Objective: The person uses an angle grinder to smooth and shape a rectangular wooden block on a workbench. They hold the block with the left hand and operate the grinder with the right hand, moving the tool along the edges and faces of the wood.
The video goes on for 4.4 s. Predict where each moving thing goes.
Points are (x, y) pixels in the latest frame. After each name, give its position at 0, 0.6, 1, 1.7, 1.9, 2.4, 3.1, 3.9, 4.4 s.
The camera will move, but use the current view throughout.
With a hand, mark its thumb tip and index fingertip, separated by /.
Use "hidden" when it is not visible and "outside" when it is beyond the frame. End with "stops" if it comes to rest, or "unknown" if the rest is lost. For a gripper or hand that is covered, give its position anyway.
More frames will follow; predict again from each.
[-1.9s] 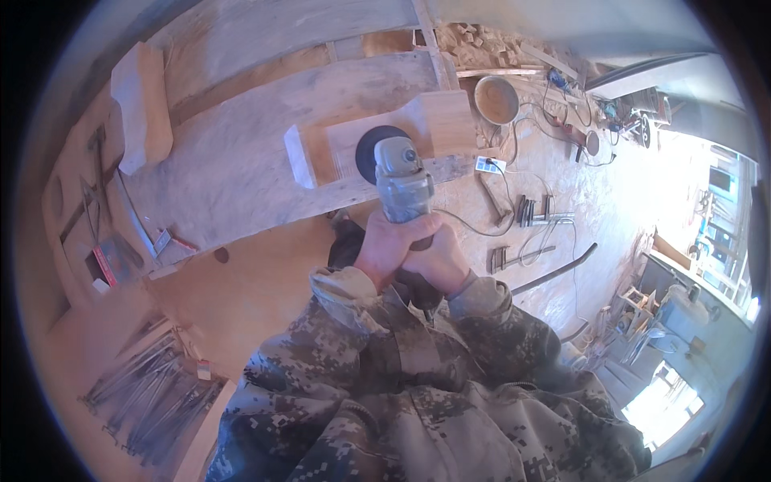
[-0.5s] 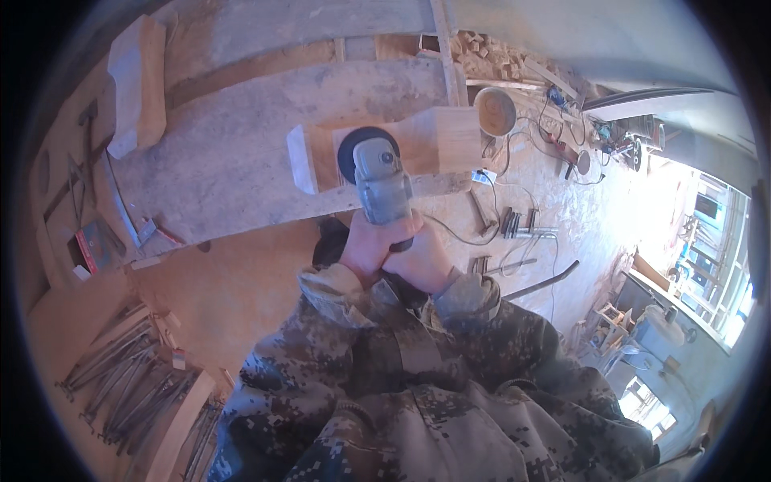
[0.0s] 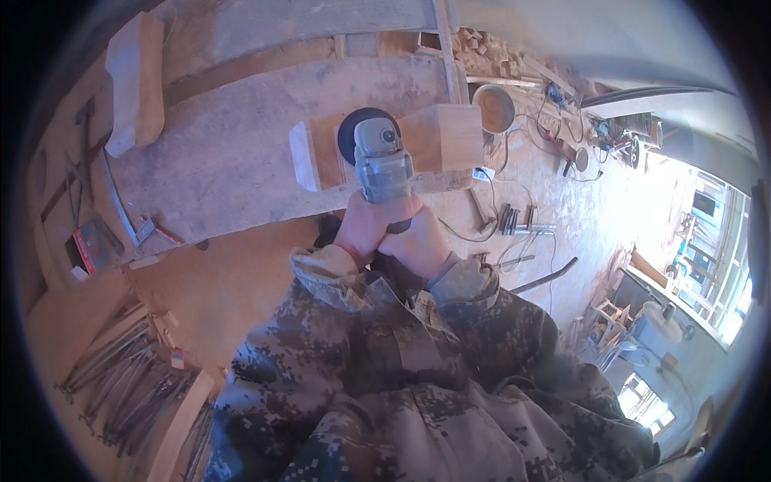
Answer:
grey angle grinder: (382, 169) (387, 195) (384, 203) (395, 209) (394, 224) (411, 235) (398, 224) (397, 227) (395, 208)
left hand: (416, 207)/(410, 196) (422, 225)/(416, 214) (412, 236)/(409, 222) (424, 244)/(419, 230) (425, 254)/(420, 245) (436, 274)/(432, 260) (426, 258)/(422, 248) (425, 261)/(421, 248) (425, 239)/(420, 229)
right hand: (372, 246)/(376, 210) (375, 258)/(384, 224) (375, 264)/(386, 228) (383, 276)/(392, 244) (382, 283)/(392, 246) (392, 296)/(403, 259) (382, 284)/(393, 250) (388, 287)/(398, 254) (383, 269)/(393, 232)

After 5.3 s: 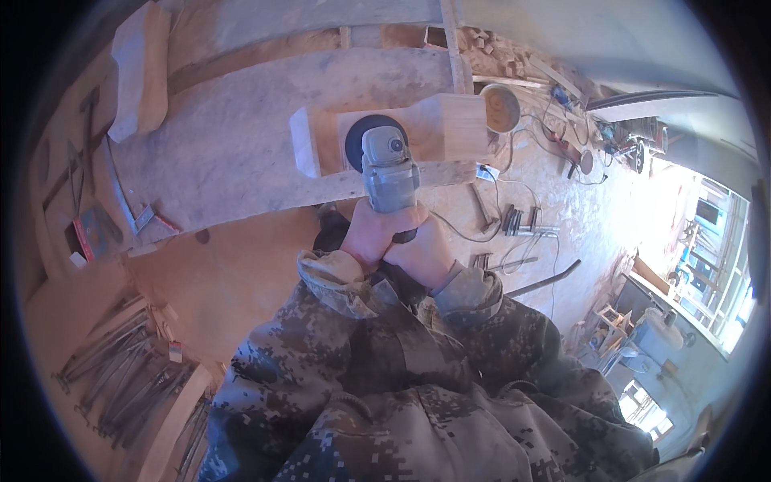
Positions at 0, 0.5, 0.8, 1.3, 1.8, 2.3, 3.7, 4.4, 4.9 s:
grey angle grinder: (390, 178) (391, 193) (386, 175) (403, 159) (392, 200) (381, 196) (380, 195) (383, 195) (401, 198)
left hand: (421, 211)/(419, 203) (420, 227)/(418, 218) (417, 209)/(413, 197) (432, 192)/(427, 187) (423, 233)/(419, 223) (405, 234)/(397, 209) (405, 236)/(400, 215) (406, 233)/(401, 214) (420, 240)/(417, 215)
right hand: (380, 252)/(388, 217) (382, 260)/(387, 226) (378, 247)/(377, 225) (390, 230)/(392, 209) (378, 265)/(390, 232) (370, 259)/(385, 222) (366, 261)/(388, 217) (371, 257)/(388, 215) (383, 259)/(404, 224)

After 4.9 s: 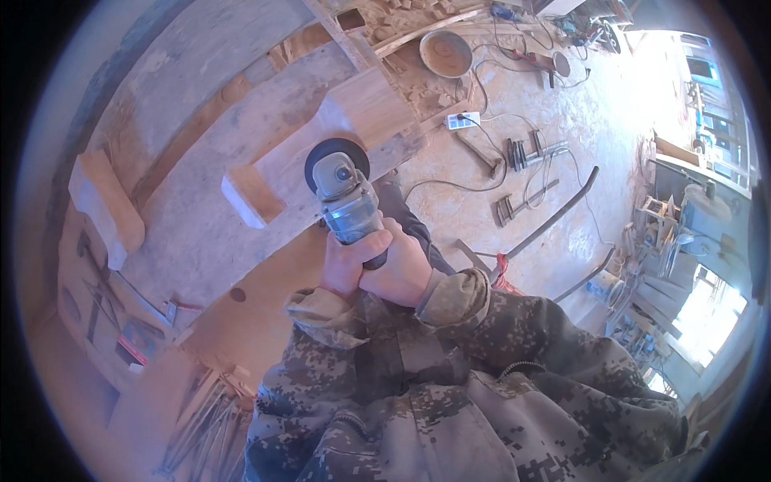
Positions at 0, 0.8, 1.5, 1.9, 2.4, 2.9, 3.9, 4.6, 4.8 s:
grey angle grinder: (349, 205) (329, 214) (323, 205) (322, 203) (319, 190) (322, 164) (299, 189) (319, 187) (317, 190)
left hand: (382, 237)/(375, 212) (365, 240)/(361, 220) (361, 230)/(355, 212) (361, 227)/(356, 210) (357, 212)/(351, 197) (359, 187)/(355, 173) (337, 205)/(334, 191) (355, 207)/(353, 194) (357, 212)/(353, 198)
right hand: (356, 269)/(367, 225) (347, 276)/(352, 229) (342, 270)/(348, 219) (343, 267)/(347, 217) (339, 256)/(346, 199) (341, 232)/(349, 176) (324, 252)/(326, 203) (340, 252)/(343, 204) (341, 257)/(345, 213)

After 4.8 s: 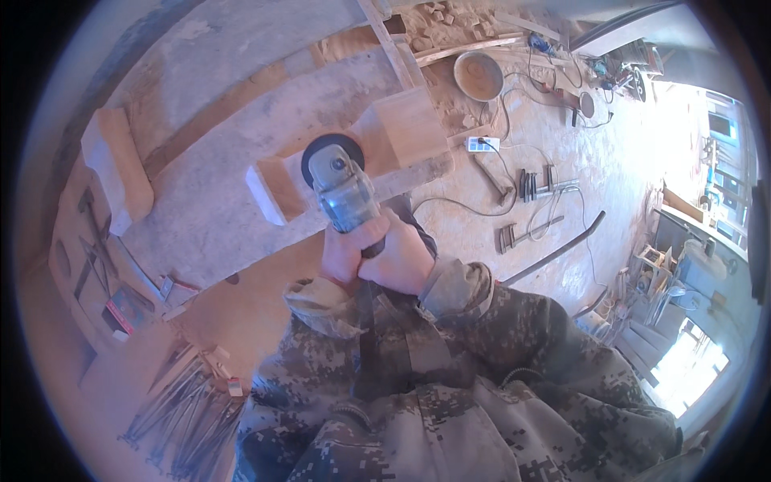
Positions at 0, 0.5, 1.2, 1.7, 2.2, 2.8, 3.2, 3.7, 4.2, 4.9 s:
grey angle grinder: (345, 195) (352, 211) (375, 227) (363, 207) (358, 188) (363, 194) (356, 206) (352, 214) (355, 212) (353, 204)
left hand: (381, 224)/(377, 209) (387, 239)/(384, 222) (406, 253)/(402, 243) (396, 238)/(395, 226) (390, 220)/(390, 213) (397, 222)/(396, 213) (391, 233)/(391, 222) (384, 242)/(382, 229) (388, 237)/(388, 228) (388, 229)/(386, 217)
right hand: (357, 264)/(366, 221) (360, 276)/(367, 233) (378, 288)/(383, 253) (371, 274)/(374, 239) (367, 260)/(368, 228) (371, 265)/(367, 244) (367, 275)/(364, 248) (362, 284)/(362, 247) (366, 279)/(363, 247) (366, 273)/(361, 242)

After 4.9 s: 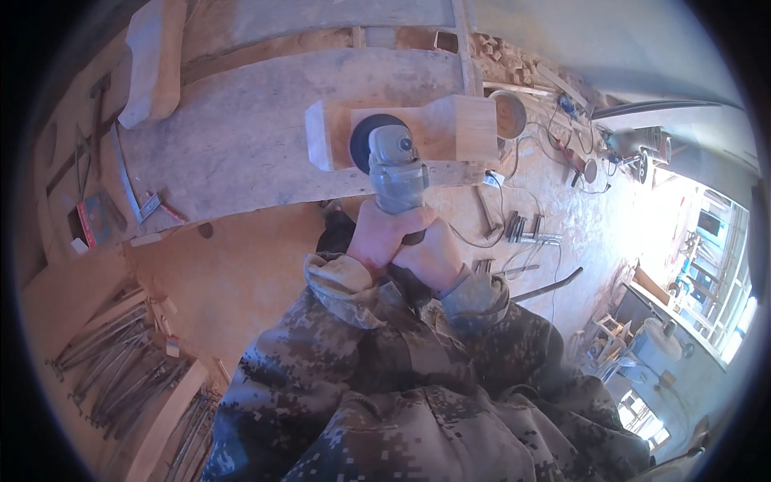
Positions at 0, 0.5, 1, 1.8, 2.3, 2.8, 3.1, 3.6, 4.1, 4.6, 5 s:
grey angle grinder: (398, 178) (392, 173) (382, 159) (387, 154) (381, 138) (394, 144) (379, 131) (400, 143) (394, 149) (394, 163) (408, 174)
left hand: (428, 211)/(425, 201) (425, 204)/(421, 195) (418, 191)/(412, 186) (420, 184)/(415, 179) (417, 172)/(411, 166) (427, 173)/(421, 165) (416, 162)/(410, 158) (433, 172)/(427, 164) (426, 180)/(421, 173) (429, 195)/(425, 188) (439, 208)/(436, 200)
right hand: (386, 251)/(388, 219) (386, 241)/(387, 218) (378, 235)/(378, 205) (379, 228)/(379, 205) (375, 218)/(375, 188) (387, 221)/(388, 187) (376, 210)/(378, 179) (391, 217)/(392, 183) (388, 224)/(392, 191) (386, 237)/(386, 214) (397, 246)/(397, 224)

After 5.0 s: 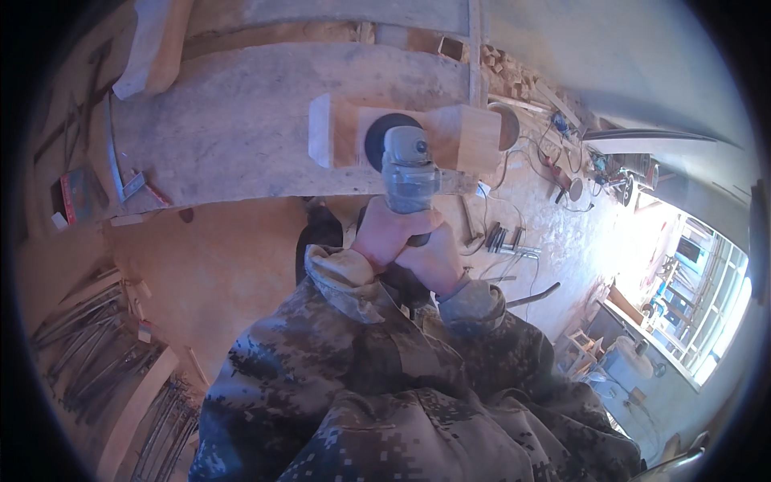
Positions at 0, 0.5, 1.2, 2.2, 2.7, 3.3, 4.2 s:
grey angle grinder: (408, 178) (404, 185) (388, 192) (390, 194) (389, 193) (417, 190) (403, 181)
left hand: (437, 216)/(433, 208) (433, 221)/(430, 213) (419, 226)/(412, 223) (421, 228)/(415, 219) (420, 230)/(415, 222) (442, 229)/(439, 221) (434, 218)/(430, 208)
right hand: (389, 250)/(391, 227) (386, 256)/(388, 233) (373, 261)/(378, 230) (375, 265)/(379, 235) (376, 263)/(381, 234) (398, 262)/(399, 229) (389, 252)/(389, 230)

